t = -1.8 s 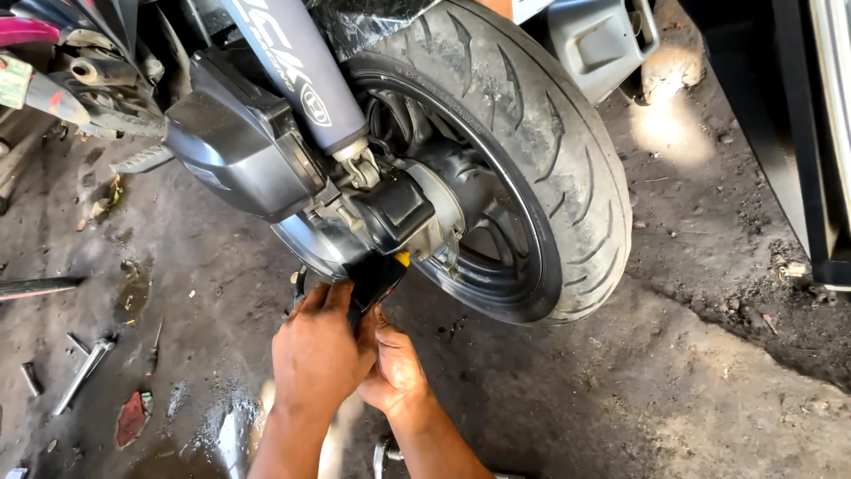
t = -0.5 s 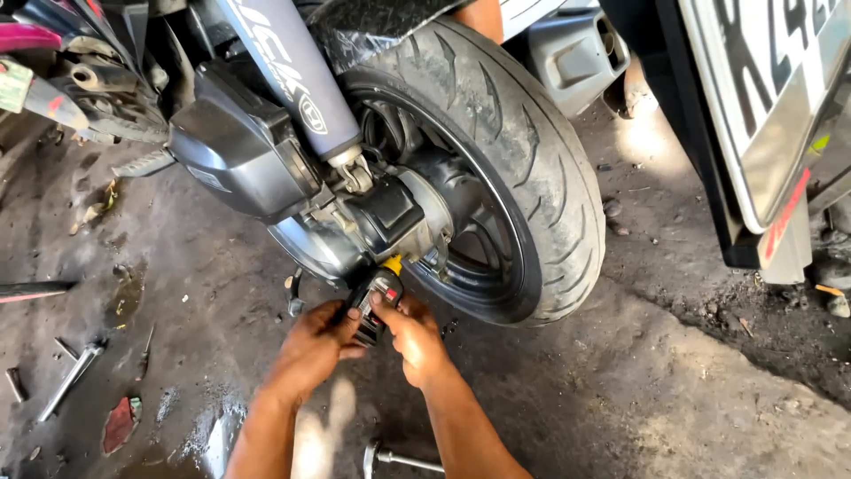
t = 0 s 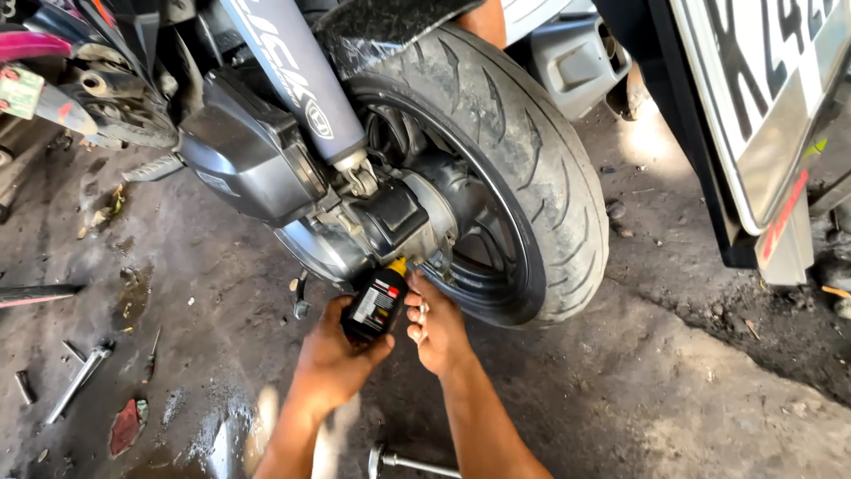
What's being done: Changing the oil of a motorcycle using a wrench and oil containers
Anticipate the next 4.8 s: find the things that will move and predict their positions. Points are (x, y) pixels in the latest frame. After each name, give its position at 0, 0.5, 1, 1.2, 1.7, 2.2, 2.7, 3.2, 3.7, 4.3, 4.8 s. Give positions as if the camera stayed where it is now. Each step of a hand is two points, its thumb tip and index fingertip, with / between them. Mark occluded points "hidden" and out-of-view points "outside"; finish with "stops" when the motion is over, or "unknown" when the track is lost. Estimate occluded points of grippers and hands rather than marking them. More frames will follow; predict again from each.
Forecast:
black gear oil bottle with yellow nozzle: (375, 305) (376, 301) (367, 296) (372, 298) (372, 292) (371, 291) (372, 289) (373, 288) (369, 291) (370, 290) (372, 285)
small metal oil filler bolt: (423, 314) (414, 298) (412, 290) (413, 290) hidden hidden hidden hidden hidden hidden hidden
left hand: (384, 343)/(355, 300) (339, 295)/(378, 327) (370, 320)/(349, 290) (342, 292)/(390, 323) (375, 314)/(356, 289) (363, 321)/(349, 302) (360, 317)/(347, 292) (362, 318)/(345, 295) (367, 318)/(346, 295) (360, 320)/(346, 290) (363, 325)/(348, 293)
right hand: (410, 273)/(414, 283) (397, 265)/(402, 267) (397, 264)/(401, 265) (397, 263)/(401, 263) (402, 275)/(406, 272) (364, 331)/(368, 320) (352, 318)/(341, 309) (380, 297)/(362, 314) (373, 315)/(366, 316) (375, 304)/(358, 304) (370, 298)/(362, 303)

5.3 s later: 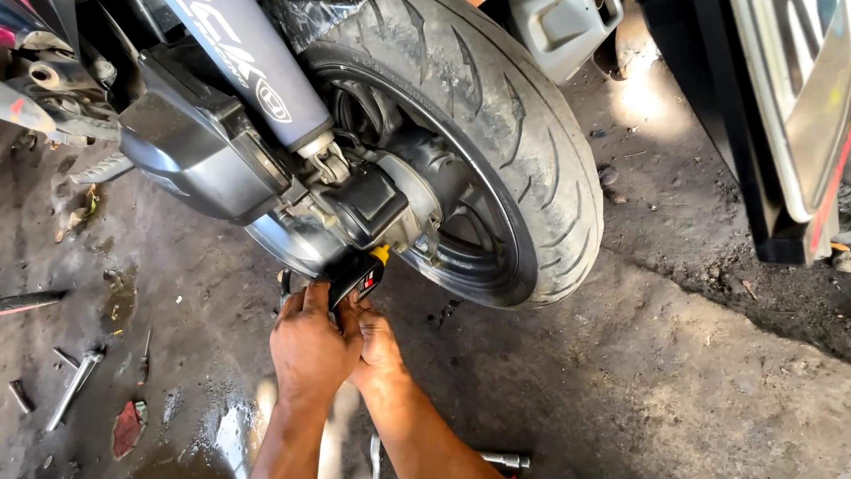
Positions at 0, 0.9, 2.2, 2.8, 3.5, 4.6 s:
left hand: (345, 306)/(329, 290) (354, 316)/(332, 295) (351, 314)/(337, 280) (368, 305)/(366, 300) (355, 309)/(344, 274) (354, 295)/(335, 275)
right hand: (343, 305)/(340, 288) (354, 313)/(357, 308) (373, 274)/(359, 300) (384, 243)/(389, 254) (359, 268)/(364, 296) (344, 302)/(341, 305)

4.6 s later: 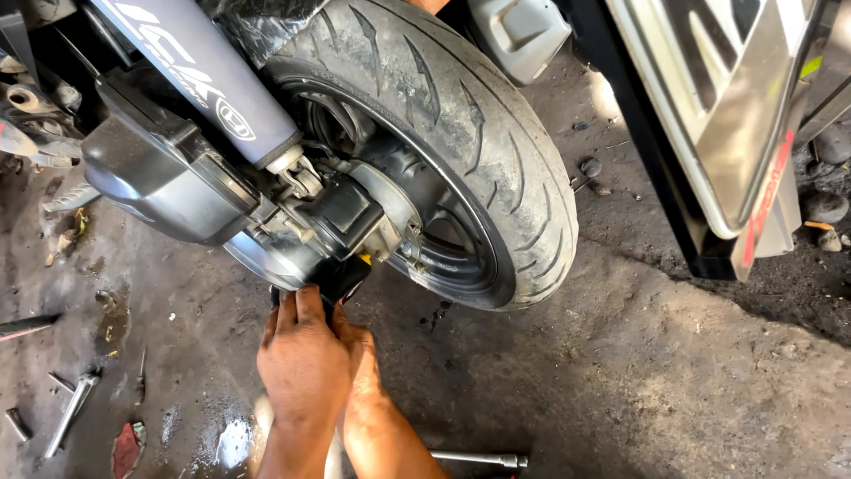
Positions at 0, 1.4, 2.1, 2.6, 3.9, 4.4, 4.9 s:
black gear oil bottle with yellow nozzle: (339, 282) (353, 295) (345, 284) (342, 285) (337, 297) (309, 373) hidden
left hand: (337, 313)/(317, 294) (340, 340)/(331, 294) (339, 323)/(322, 290) (338, 332)/(321, 297) (330, 333)/(314, 329) (333, 394)/(319, 376) outside
right hand: (330, 318)/(327, 321) (373, 304)/(328, 293) (340, 319)/(335, 318) (367, 297)/(352, 312) (344, 315)/(349, 312) (394, 349)/(389, 324) (459, 363)/(453, 358)

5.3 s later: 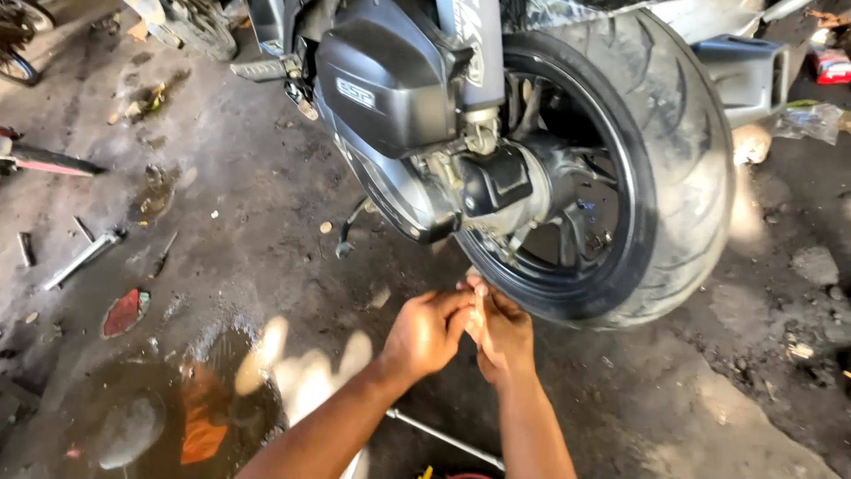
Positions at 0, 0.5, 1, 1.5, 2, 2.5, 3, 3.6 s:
small metal oil filler bolt: (473, 282) (475, 261) (481, 233) stops
left hand: (471, 317)/(476, 306) (480, 264)/(477, 258) (477, 234)/(480, 232) (474, 231)/(476, 229) (474, 231)/(475, 237) stops
right hand: (480, 292)/(471, 285) (516, 294)/(514, 287) (521, 320)/(520, 312) (519, 324)/(511, 316) stops

